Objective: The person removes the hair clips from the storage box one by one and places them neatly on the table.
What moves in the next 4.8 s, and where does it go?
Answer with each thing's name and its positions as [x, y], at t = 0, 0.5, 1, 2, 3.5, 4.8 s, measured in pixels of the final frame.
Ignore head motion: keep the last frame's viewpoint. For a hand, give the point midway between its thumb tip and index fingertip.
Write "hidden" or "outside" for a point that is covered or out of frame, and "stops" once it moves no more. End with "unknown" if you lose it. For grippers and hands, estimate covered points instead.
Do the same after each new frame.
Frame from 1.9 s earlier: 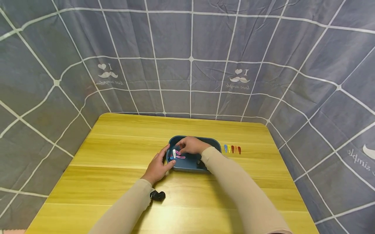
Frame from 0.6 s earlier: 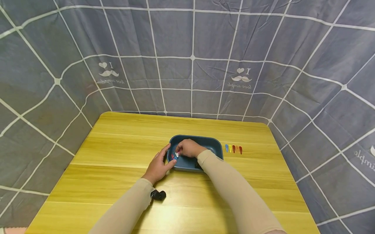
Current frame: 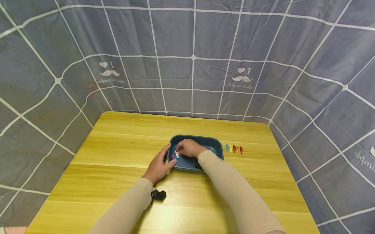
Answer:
white hair clip: [177, 155] [175, 152] [174, 151] [179, 149] hidden [244, 137]
right hand: [176, 154] [173, 154] [172, 153] [177, 146] [209, 132] [241, 137]

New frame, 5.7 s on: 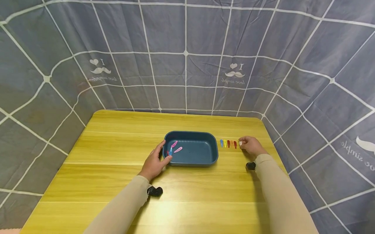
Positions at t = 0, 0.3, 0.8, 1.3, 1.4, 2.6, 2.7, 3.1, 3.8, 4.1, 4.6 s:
right hand: [238, 144] [238, 144] [238, 144] [237, 144] [237, 144] [237, 145] [237, 145] [238, 144] [237, 145] [237, 142] [213, 130]

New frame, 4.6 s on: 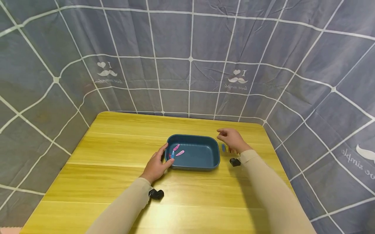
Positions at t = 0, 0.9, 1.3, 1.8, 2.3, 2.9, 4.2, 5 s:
light pink hair clip: [180, 153] [180, 153] [180, 153] [180, 153] hidden hidden [177, 152] [181, 145]
right hand: [215, 134] [185, 142] [181, 144] [174, 151] [170, 155] [171, 155] [176, 153] [179, 146]

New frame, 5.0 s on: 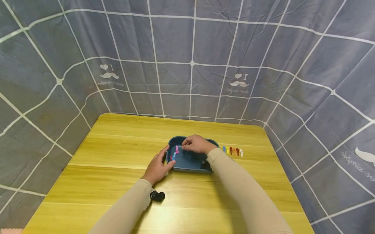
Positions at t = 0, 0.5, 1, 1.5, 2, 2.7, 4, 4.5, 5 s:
light pink hair clip: [183, 146] [190, 140] [204, 134] [224, 133] [240, 139] [247, 148] [245, 152] stops
right hand: [180, 147] [187, 141] [200, 134] [221, 133] [238, 139] [245, 149] [243, 152] stops

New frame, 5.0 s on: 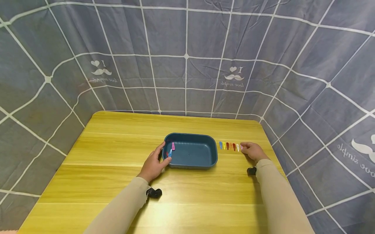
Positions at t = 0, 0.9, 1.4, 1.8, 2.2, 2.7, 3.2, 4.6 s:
right hand: [239, 147] [240, 146] [239, 140] [221, 133] [203, 132] [184, 137] [173, 142] [167, 155]

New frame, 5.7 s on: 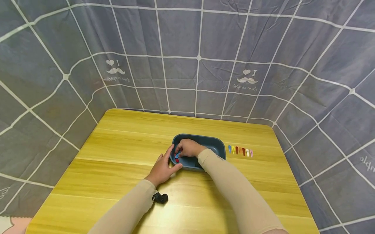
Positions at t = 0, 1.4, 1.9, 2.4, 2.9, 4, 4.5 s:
light blue hair clip: [178, 155] [181, 148] [186, 142] [194, 139] [203, 136] [239, 128] [252, 136]
right hand: [176, 157] [179, 150] [184, 145] [191, 140] [199, 138] [235, 129] [251, 136]

